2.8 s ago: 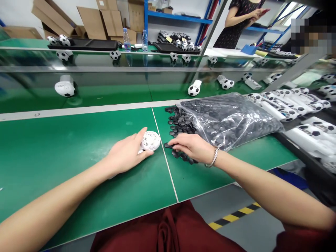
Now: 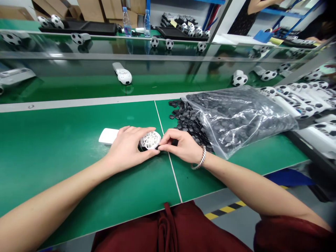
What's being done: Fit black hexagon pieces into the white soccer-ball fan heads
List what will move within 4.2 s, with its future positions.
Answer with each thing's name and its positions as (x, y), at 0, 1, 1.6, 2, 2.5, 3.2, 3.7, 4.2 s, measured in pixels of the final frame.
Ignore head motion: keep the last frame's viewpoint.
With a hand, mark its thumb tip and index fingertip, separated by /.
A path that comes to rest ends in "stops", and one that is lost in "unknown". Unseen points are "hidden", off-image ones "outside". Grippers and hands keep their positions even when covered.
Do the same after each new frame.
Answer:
white soccer-ball handheld fan: (150, 141) (151, 140) (149, 138) (149, 139) (146, 140) (146, 139) (147, 139) (140, 135)
left hand: (159, 151)/(156, 130) (154, 157)/(159, 134) (149, 149)/(154, 128) (153, 150)/(154, 129) (149, 150)/(157, 132) (155, 148)/(156, 136) (149, 147)/(154, 135) (149, 148)/(151, 132)
right hand: (158, 148)/(162, 147) (169, 115)/(170, 115) (180, 130)/(179, 127) (172, 131)/(167, 129) (166, 139)/(161, 142) (154, 144)/(159, 142) (173, 116)/(172, 117) (168, 119)/(164, 120)

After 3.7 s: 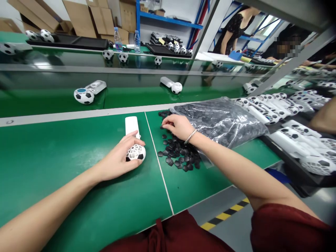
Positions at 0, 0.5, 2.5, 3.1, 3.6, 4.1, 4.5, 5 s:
white soccer-ball handheld fan: (136, 153) (129, 150) hidden (126, 99) stops
white soccer-ball handheld fan: (175, 87) (175, 87) (197, 80) (139, 143) (136, 156) (135, 159) (134, 158) (137, 157)
right hand: (162, 127)/(161, 127) (158, 130)/(154, 131) (195, 91)/(197, 79) (167, 141)/(166, 140) (164, 145)/(164, 142) (146, 164)/(146, 166) (141, 164)/(143, 154) (160, 138)/(161, 135)

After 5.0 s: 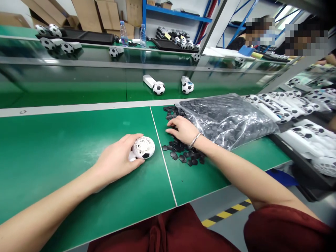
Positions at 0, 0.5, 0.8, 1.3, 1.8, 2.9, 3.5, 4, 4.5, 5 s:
black hexagon piece: hidden (160, 143) (151, 153) (157, 150) (148, 156) (151, 154) hidden hidden hidden hidden
left hand: (142, 157)/(143, 137) (141, 156)/(149, 137) (150, 155)/(151, 157) (146, 158)/(145, 139) (149, 161)/(146, 138) (151, 159)/(144, 139) (149, 157)/(144, 139) (145, 163)/(146, 141) (142, 164)/(151, 142) (151, 162)/(151, 147)
right hand: (165, 132)/(166, 129) (162, 142)/(162, 145) (154, 156)/(154, 157) (159, 152)/(160, 154) (153, 156)/(150, 158) (153, 153)/(153, 154) (148, 155)/(148, 140) (166, 146)/(164, 145) (160, 155)/(156, 155) (149, 159)/(151, 155)

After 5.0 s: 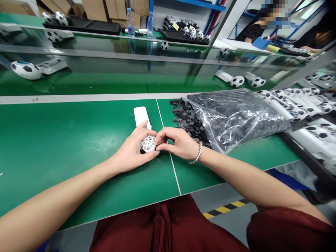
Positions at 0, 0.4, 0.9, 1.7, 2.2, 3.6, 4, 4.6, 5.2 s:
white soccer-ball handheld fan: (148, 143) (146, 141) (150, 143) (146, 143) (145, 142) (155, 72) stops
white soccer-ball handheld fan: (29, 69) (29, 69) (29, 69) (29, 69) (29, 69) (118, 70) (127, 85) (158, 137) (156, 140)
left hand: (157, 152)/(158, 137) (155, 153)/(158, 139) (157, 155)/(158, 140) (142, 154)/(157, 136) (155, 149)/(156, 137) (122, 69)/(111, 61) unknown
right hand: (156, 149)/(157, 145) (154, 150)/(158, 146) (176, 144)/(173, 140) (162, 144)/(159, 144) (155, 145)/(155, 145) (179, 142)/(175, 140) (179, 137)/(173, 136) (175, 144)/(171, 145) (160, 148)/(162, 143)

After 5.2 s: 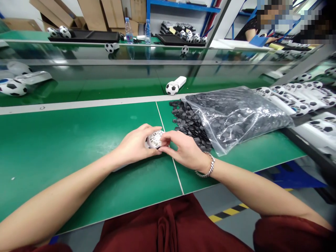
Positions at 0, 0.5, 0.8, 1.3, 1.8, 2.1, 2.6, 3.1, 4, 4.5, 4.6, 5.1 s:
white soccer-ball handheld fan: (156, 140) (160, 139) (159, 139) (158, 139) (157, 138) (159, 139) (162, 140) (159, 141) (155, 137) (150, 134) (148, 135) (146, 133)
left hand: (163, 151)/(162, 129) (162, 149)/(161, 130) (155, 149)/(159, 131) (146, 144)/(162, 129) (163, 149)/(161, 131) (164, 152)/(162, 132) (158, 155)/(166, 137) (164, 155)/(165, 138) (153, 149)/(159, 134) (152, 149)/(155, 131) (150, 147)/(154, 132) (152, 146)/(154, 133)
right hand: (161, 148)/(162, 143) (164, 140)/(163, 130) (174, 123)/(175, 122) (172, 131)/(172, 132) (162, 146)/(165, 139) (169, 134)/(170, 131) (175, 134)/(173, 133) (166, 145)/(165, 146) (184, 130)/(182, 131) (180, 130)/(176, 130) (177, 130)/(172, 131) (155, 141)/(155, 142)

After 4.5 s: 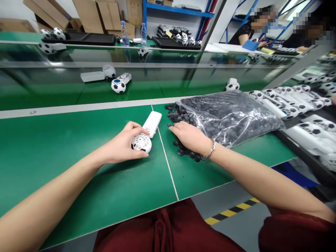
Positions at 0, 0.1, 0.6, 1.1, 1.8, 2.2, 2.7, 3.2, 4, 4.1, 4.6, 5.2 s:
white soccer-ball handheld fan: (142, 142) (140, 143) (137, 141) (136, 139) (161, 74) (173, 69) (188, 72) stops
white soccer-ball handheld fan: (106, 72) (106, 72) (106, 72) (106, 72) (137, 64) (142, 68) (143, 113) (144, 134) (148, 144) (150, 143) (153, 140) (153, 146)
left hand: (147, 154)/(149, 136) (144, 153)/(149, 136) (147, 151)/(149, 138) (146, 148)/(148, 139) (132, 78)/(123, 68) (137, 79)/(129, 76) (122, 132)/(114, 128) (141, 146)/(144, 125) (151, 151)/(151, 130) (152, 150)/(152, 130) (147, 151)/(147, 133) (139, 151)/(152, 135)
right hand: (176, 134)/(171, 134) (172, 134)/(167, 135) (149, 146)/(150, 147) (147, 147)/(150, 145) (164, 97)/(167, 93) (172, 82)/(174, 77) (172, 125)/(170, 125) (168, 124)/(166, 126) (153, 150)/(157, 146) (152, 151)/(156, 139) (174, 132)/(173, 131) (165, 131)/(164, 132)

